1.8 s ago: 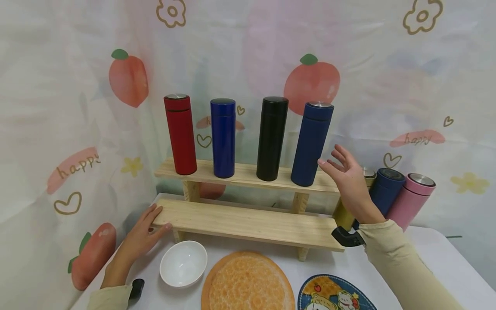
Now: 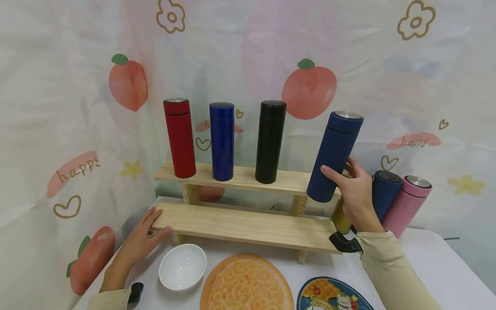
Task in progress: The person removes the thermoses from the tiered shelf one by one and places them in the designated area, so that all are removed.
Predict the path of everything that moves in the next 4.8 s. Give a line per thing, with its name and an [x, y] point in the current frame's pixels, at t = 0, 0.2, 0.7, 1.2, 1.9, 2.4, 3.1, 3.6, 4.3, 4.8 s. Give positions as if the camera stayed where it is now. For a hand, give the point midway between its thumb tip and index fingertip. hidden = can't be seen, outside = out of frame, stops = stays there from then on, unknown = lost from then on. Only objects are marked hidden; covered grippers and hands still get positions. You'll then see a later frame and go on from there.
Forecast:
matte navy thermos with silver top: [334, 157] [342, 160] [356, 171] [367, 187] [370, 205] [362, 214] [361, 216] [360, 216] [361, 212] [361, 212]
right hand: [339, 158] [346, 162] [362, 173] [373, 187] [375, 205] [372, 215] [369, 219] [368, 219] [381, 205] [378, 192]

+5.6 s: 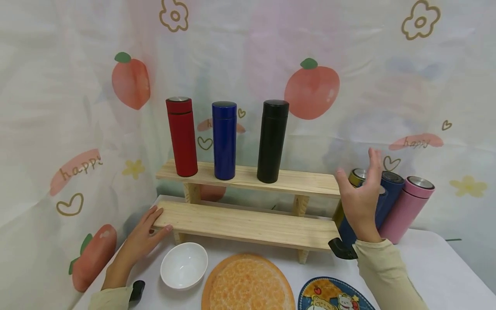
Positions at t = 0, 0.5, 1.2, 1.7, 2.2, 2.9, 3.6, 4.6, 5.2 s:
black thermos: [272, 141] [272, 141] [272, 141] [273, 141] [282, 145] [295, 155] [314, 170] [342, 195] [371, 195]
right hand: [362, 159] [319, 147] [289, 143] [280, 141] [290, 146] [300, 157] [320, 173] [350, 195] [377, 193]

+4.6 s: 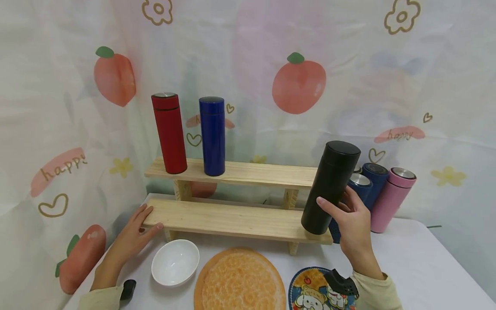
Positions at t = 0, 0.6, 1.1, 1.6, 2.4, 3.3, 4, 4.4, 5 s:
black thermos: [329, 188] [356, 186] [375, 187] [393, 192] [385, 203] [377, 208] [377, 208] [370, 206] [370, 206]
right hand: [336, 188] [362, 185] [381, 186] [396, 191] [390, 203] [381, 209] [381, 209] [393, 201] [411, 189]

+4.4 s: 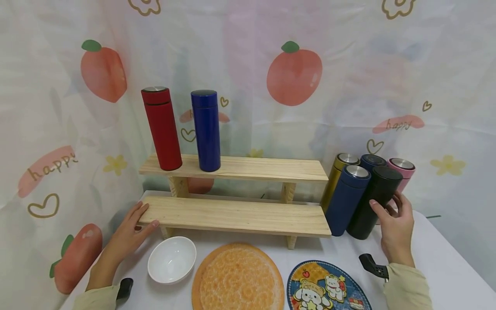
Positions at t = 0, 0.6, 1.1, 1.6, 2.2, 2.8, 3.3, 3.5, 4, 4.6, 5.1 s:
right hand: [392, 193] [410, 180] [394, 177] [352, 180] [301, 179] [263, 164] [240, 149] [233, 144] [223, 133] [217, 130] [225, 131]

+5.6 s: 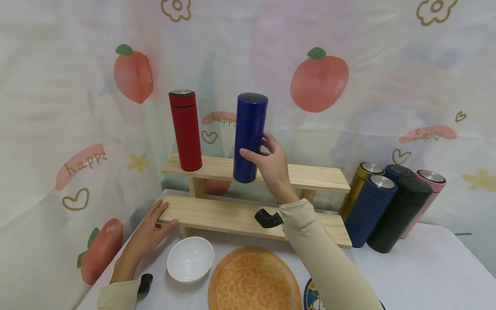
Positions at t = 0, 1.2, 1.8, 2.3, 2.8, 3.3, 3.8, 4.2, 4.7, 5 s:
glossy royal blue thermos: [250, 138] [283, 175] [303, 188] [322, 194] [346, 190] [379, 190] [417, 192] [444, 196] [462, 206] [463, 212]
right hand: [258, 139] [292, 176] [311, 189] [330, 195] [350, 191] [383, 189] [418, 191] [441, 195] [457, 204] [461, 211]

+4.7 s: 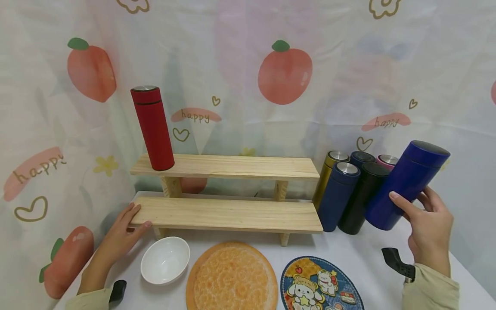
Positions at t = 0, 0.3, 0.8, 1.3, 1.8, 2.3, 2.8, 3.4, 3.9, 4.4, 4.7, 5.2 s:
glossy royal blue thermos: [405, 185] [408, 191] [397, 198] [392, 199] [387, 200] stops
right hand: [411, 185] [414, 191] [408, 197] unknown

